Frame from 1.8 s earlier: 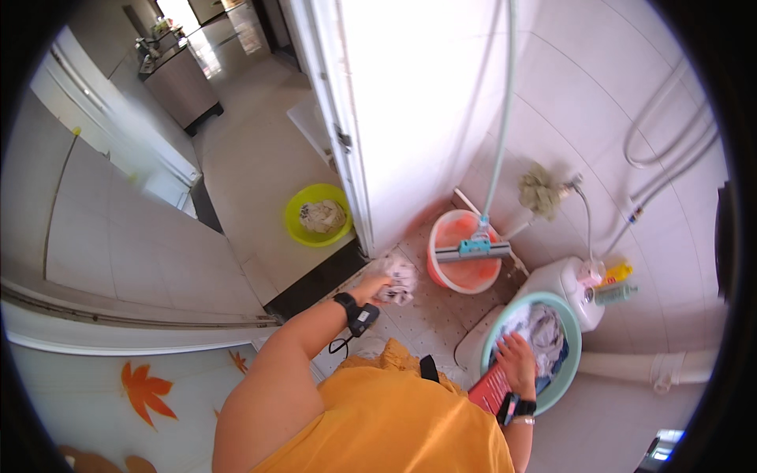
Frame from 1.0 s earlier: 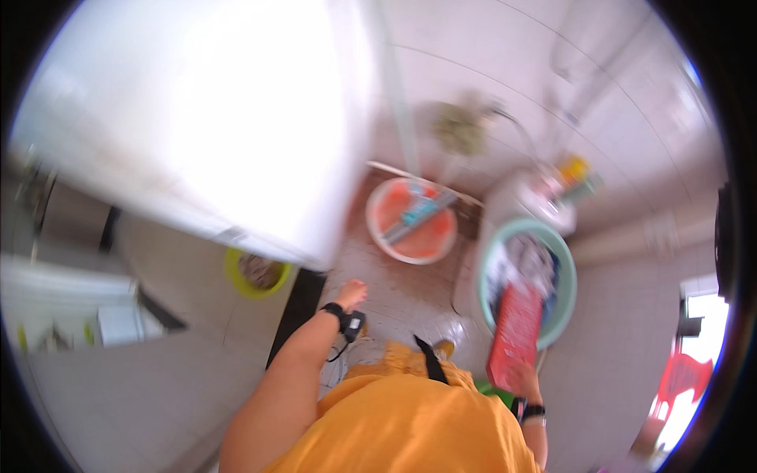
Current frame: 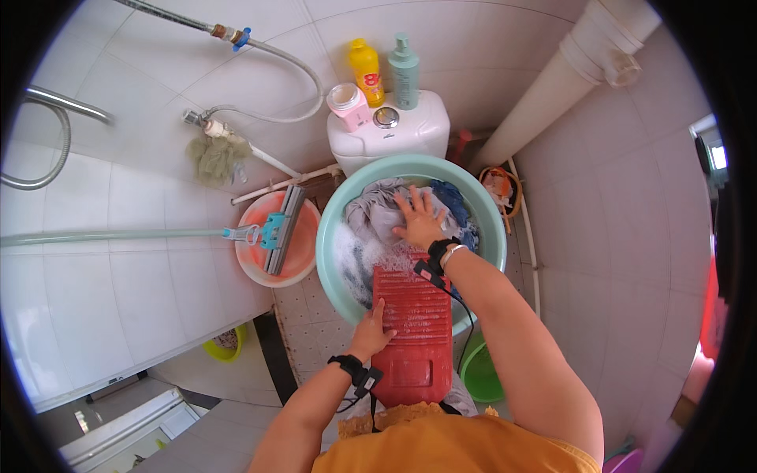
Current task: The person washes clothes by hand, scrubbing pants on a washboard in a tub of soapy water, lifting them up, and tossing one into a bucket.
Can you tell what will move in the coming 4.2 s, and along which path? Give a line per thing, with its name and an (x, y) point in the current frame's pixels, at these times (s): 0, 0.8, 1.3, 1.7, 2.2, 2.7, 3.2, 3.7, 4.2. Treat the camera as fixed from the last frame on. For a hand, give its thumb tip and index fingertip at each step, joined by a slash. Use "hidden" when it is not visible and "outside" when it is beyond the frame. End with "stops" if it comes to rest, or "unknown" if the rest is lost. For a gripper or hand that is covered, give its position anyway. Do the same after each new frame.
red washboard: (413, 325) (416, 344) stops
grey pants: (390, 213) (407, 242) (399, 242) (412, 247) (416, 255) (433, 283) (414, 286) (404, 302) (391, 286)
left hand: (392, 330)/(378, 295) (395, 282)/(389, 258) (409, 311)/(415, 292) (383, 246)/(381, 223) (383, 243)/(385, 245) (360, 207)/(367, 217) (390, 284)/(377, 262) (379, 295)/(380, 298) (365, 301)/(365, 297)
right hand: (400, 229)/(394, 196) (431, 272)/(438, 249) (422, 245)/(419, 236) (470, 275)/(463, 252) (485, 296)/(492, 266) (510, 249)/(512, 234) (442, 295)/(449, 300) (454, 290)/(454, 284) (415, 310)/(422, 280)

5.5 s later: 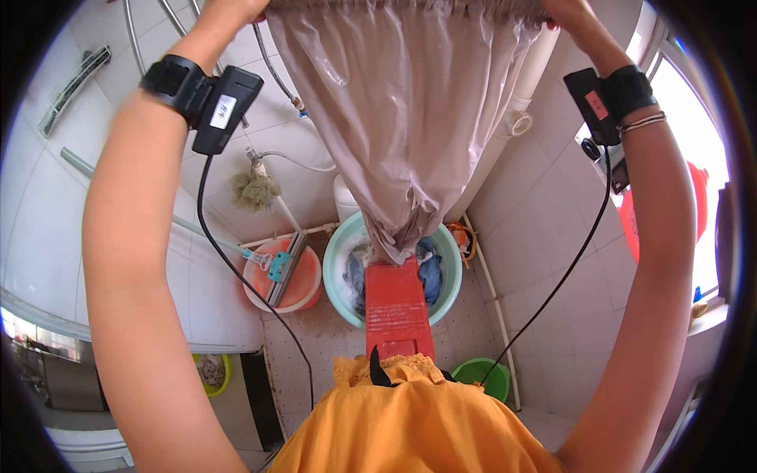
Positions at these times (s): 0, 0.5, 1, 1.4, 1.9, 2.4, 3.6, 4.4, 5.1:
grey pants: (402, 112) (369, 147) (373, 99) (370, 260) (345, 263) (275, 254) (339, 275) (325, 274) (345, 248)
left hand: outside (250, 59)/(241, 67) outside (301, 266)/(303, 261) (300, 234)/(301, 232) (131, 244)/(144, 224) (162, 293)/(174, 283) (195, 290)/(205, 280) (299, 262)/(331, 274)
right hand: (514, 2)/(517, 3) (473, 50)/(467, 52) unknown

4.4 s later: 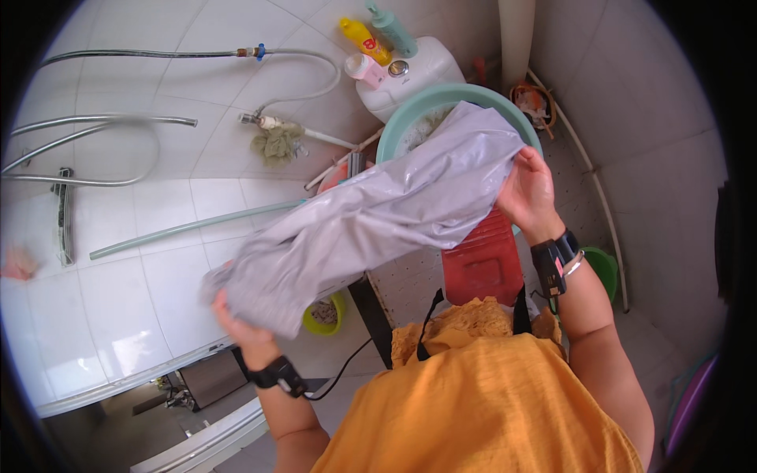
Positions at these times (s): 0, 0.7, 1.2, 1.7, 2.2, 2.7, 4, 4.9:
grey pants: (373, 219) (399, 170) (424, 183) (455, 185) (463, 190) (473, 196) (467, 216) (468, 201)
left hand: (243, 274)/(255, 255) (352, 196)/(402, 193) (415, 211)/(426, 198) (468, 240)/(454, 217) (489, 253)/(488, 221) (483, 236)/(481, 208) (436, 178)/(435, 177) (450, 178)/(440, 169)
right hand: (508, 141)/(481, 127) (422, 216)/(408, 204) (468, 181)/(458, 192) (465, 168)/(457, 133) (448, 168)/(438, 149) (453, 160)/(461, 156) (461, 199)/(447, 188) (481, 209)/(469, 204)

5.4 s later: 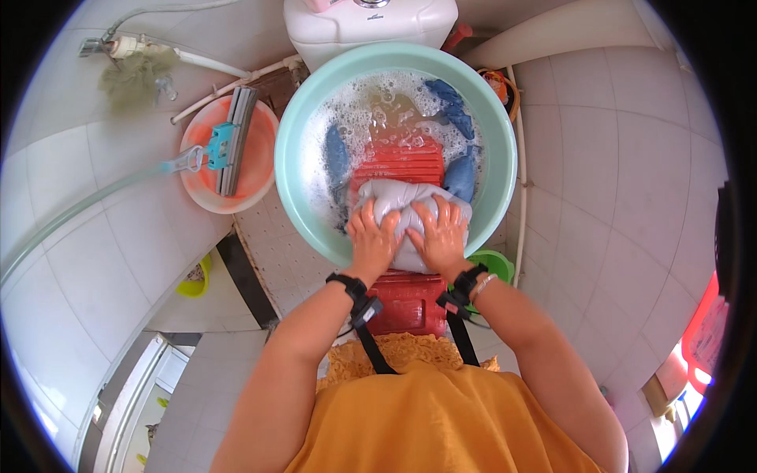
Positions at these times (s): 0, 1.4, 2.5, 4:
grey pants: (408, 221) (402, 191) (399, 233) (399, 213)
left hand: (399, 223)/(397, 200) (397, 162)/(379, 149) (402, 260)/(392, 239) (392, 207)/(386, 194)
right hand: (409, 221)/(413, 194) (414, 175)/(415, 159) (402, 258)/(409, 237) (402, 204)/(410, 197)

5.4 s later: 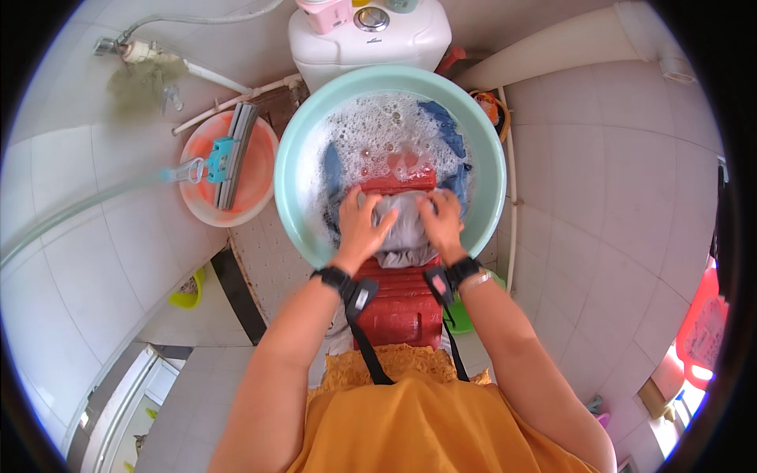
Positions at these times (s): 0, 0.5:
grey pants: (401, 227) (395, 209)
left hand: (389, 213)/(376, 195) (389, 193)/(376, 176)
right hand: (416, 200)/(424, 199) (405, 186)/(415, 178)

